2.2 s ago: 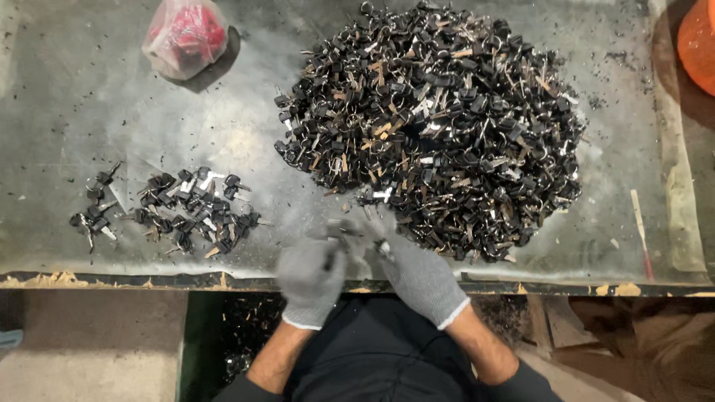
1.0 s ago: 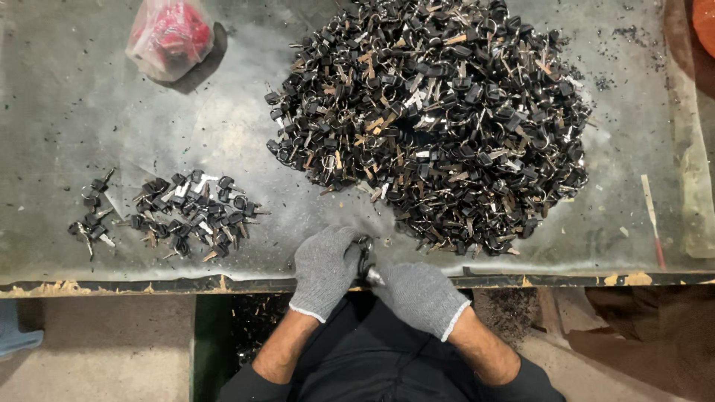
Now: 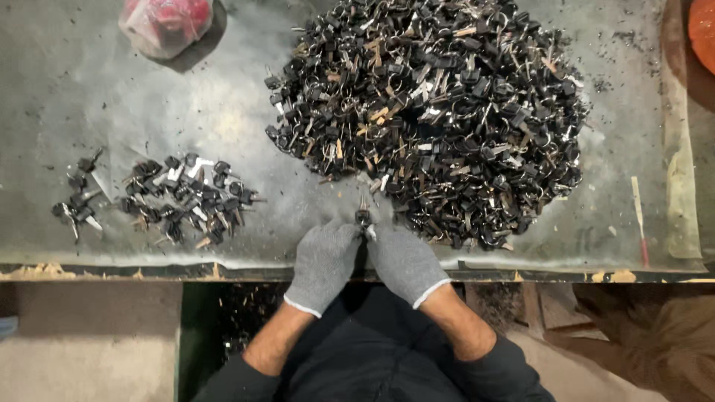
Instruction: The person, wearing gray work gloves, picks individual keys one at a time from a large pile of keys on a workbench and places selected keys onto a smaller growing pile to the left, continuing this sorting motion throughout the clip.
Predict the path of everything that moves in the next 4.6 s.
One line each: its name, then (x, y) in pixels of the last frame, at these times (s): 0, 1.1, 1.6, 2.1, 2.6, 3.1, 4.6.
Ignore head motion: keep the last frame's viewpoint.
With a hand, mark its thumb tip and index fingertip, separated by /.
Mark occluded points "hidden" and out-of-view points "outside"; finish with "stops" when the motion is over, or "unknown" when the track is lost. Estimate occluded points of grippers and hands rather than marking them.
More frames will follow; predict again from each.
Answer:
left hand: (356, 242)/(355, 237) (352, 237)/(351, 221) (354, 237)/(356, 224) (357, 237)/(358, 232) (355, 241)/(357, 227) (353, 245)/(360, 231) (354, 245)/(352, 236)
right hand: (374, 238)/(385, 224) (382, 258)/(393, 248) (375, 241)/(376, 232) (389, 243)/(393, 228) (372, 249)/(380, 245) (382, 245)/(388, 239) (384, 255)/(391, 231)

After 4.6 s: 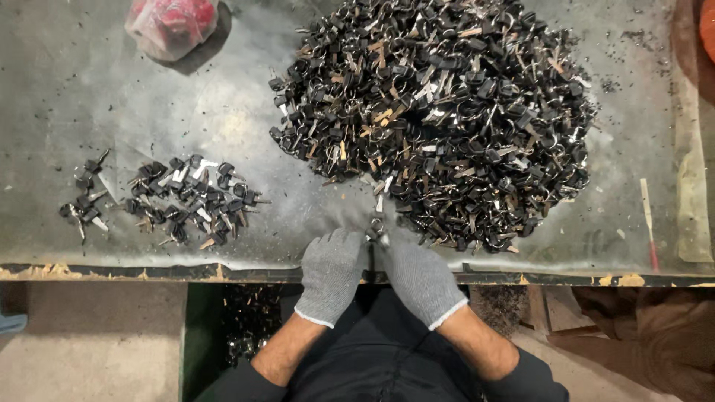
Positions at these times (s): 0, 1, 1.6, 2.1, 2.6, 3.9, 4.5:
small metal trimming knife: (384, 238) (379, 237) (387, 243) (388, 239) (384, 244) (390, 263) (402, 245)
small pile of keys: (192, 201) (192, 201) (192, 201) (192, 201) (185, 201) (150, 199) (150, 199)
left hand: (361, 246)/(359, 237) (362, 248)/(358, 251) (362, 250)/(361, 246) (363, 250)/(358, 252) (305, 205)/(300, 192) (366, 263)/(371, 246) (366, 254)/(368, 242)
right hand: (391, 256)/(398, 232) (383, 246)/(392, 240) (393, 254)/(401, 246) (376, 258)/(383, 247) (387, 258)/(398, 250) (384, 272)/(380, 252) (384, 260)/(391, 241)

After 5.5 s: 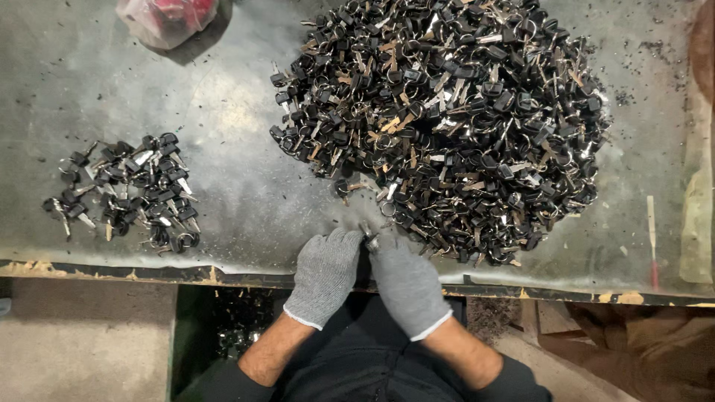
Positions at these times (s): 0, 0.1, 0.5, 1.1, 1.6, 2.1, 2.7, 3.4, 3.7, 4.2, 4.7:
small metal trimming knife: (373, 241) (371, 240) (374, 232) (367, 238) (369, 237) (367, 240) (359, 250) (380, 224) (374, 232) (372, 244) (371, 244)
black-headed keys on a ring: (366, 233) (365, 232) (362, 229) (362, 230) (357, 228) (359, 231) (361, 234) (358, 227) (372, 217) (363, 229) (361, 230)
left hand: (351, 250)/(356, 236) (348, 250)/(356, 235) (343, 247)/(350, 227) (348, 248)/(352, 234) (345, 245)/(349, 220) (346, 248)/(346, 236) (349, 256)/(346, 254) (353, 254)/(346, 234) (352, 239)/(353, 217) (355, 245)/(346, 235) (352, 247)/(350, 236)
right hand: (376, 257)/(388, 233) (382, 250)/(393, 243) (369, 247)/(382, 237) (378, 253)/(386, 250) (368, 259)/(374, 250) (365, 253)/(378, 241) (368, 259)/(377, 252) (375, 239)/(389, 230) (375, 248)/(387, 233) (368, 259)/(377, 220) (366, 256)/(367, 209)

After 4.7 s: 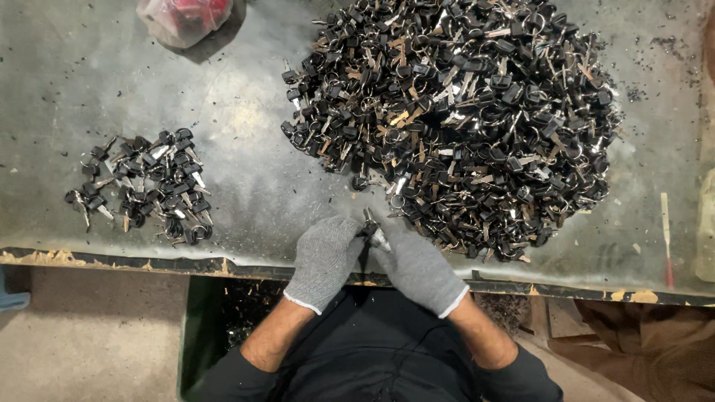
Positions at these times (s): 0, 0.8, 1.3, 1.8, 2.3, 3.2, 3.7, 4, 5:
small metal trimming knife: (380, 239) (374, 236) (377, 235) (380, 236) (370, 245) (375, 245) (373, 248) (375, 232) (398, 226)
black-headed keys on a ring: (370, 226) (369, 228) (372, 225) (370, 226) (368, 230) (372, 226) (371, 224) (369, 227) (216, 207)
black-headed keys on a ring: (360, 182) (360, 182) (360, 182) (360, 182) (360, 182) (360, 182) (360, 182) (360, 182) (374, 225)
left hand: (361, 243)/(359, 231) (362, 239)/(363, 234) (360, 241)/(362, 234) (361, 243)/(363, 232) (351, 245)/(358, 220) (359, 252)/(355, 254) (358, 252)/(355, 255) (360, 244)/(352, 249) (361, 240)/(366, 215)
right hand: (375, 251)/(376, 205) (379, 242)/(388, 232) (382, 244)/(389, 228) (375, 252)/(386, 229) (379, 255)/(381, 236) (379, 249)/(392, 242) (370, 262)/(379, 250) (376, 245)/(387, 233) (398, 246)/(410, 240)

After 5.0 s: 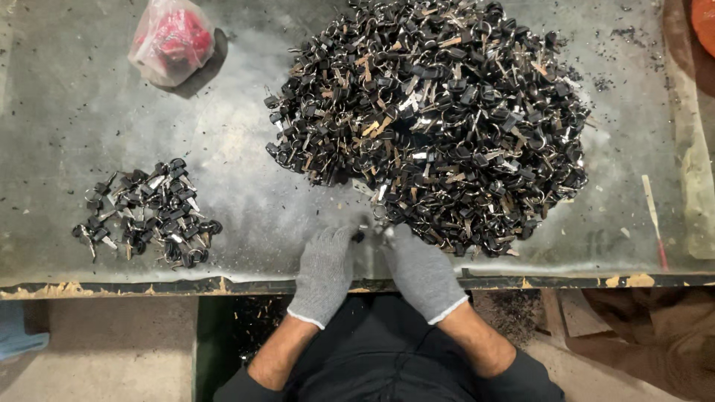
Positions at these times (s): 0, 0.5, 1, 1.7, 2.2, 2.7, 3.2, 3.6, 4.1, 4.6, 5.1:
small metal trimming knife: (389, 233) (367, 242) (371, 240) (369, 240) (372, 239) (371, 235) (364, 249) (374, 243) (387, 239) (367, 242) (370, 239)
left hand: (352, 249)/(354, 224) (350, 248)/(353, 233) (351, 249)/(355, 235) (350, 250)/(355, 242) (347, 250)/(345, 222) (348, 247)/(346, 226) (352, 257)/(347, 256) (355, 253)/(350, 257) (359, 247)/(352, 237) (350, 249)/(354, 241) (352, 250)/(354, 233)
right hand: (390, 253)/(402, 246) (385, 252)/(386, 238) (387, 250)/(393, 245) (379, 241)/(386, 241) (376, 247)/(389, 246) (376, 248)/(385, 238) (367, 266)/(369, 234) (375, 254)/(386, 242) (384, 255)/(396, 250) (375, 243)/(382, 238) (374, 254)/(390, 247)

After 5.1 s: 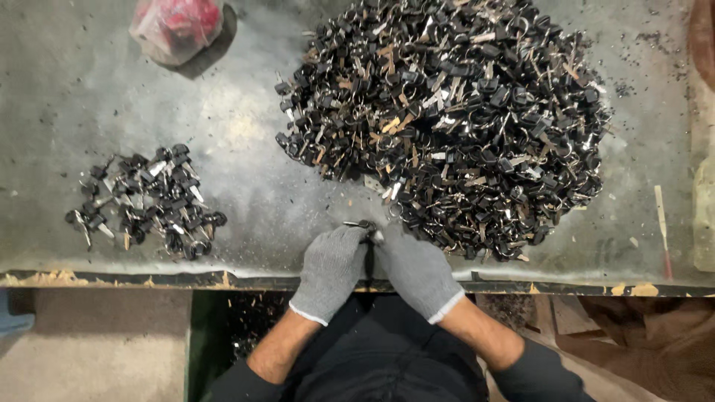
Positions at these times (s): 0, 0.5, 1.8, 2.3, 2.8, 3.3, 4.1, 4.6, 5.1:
small metal trimming knife: (378, 237) (380, 240) (382, 242) (385, 255) (407, 237) (395, 240) (385, 240) (380, 239) (375, 244)
black-headed keys on a ring: (364, 227) (367, 223) (371, 226) (264, 212) (225, 205) stops
left hand: (360, 247)/(363, 231) (361, 252)/(360, 238) (363, 256)/(358, 257) (343, 226)/(342, 222) (362, 250)/(360, 237) (354, 251)/(353, 221) (360, 254)/(360, 237) (360, 252)/(364, 235) (357, 256)/(370, 229)
right hand: (382, 252)/(397, 246) (381, 254)/(397, 242) (375, 260)/(384, 247) (389, 271)/(396, 255) (404, 252)/(414, 248) (394, 256)/(407, 248) (390, 250)/(397, 242) (377, 256)/(390, 238) (387, 254)/(392, 247)

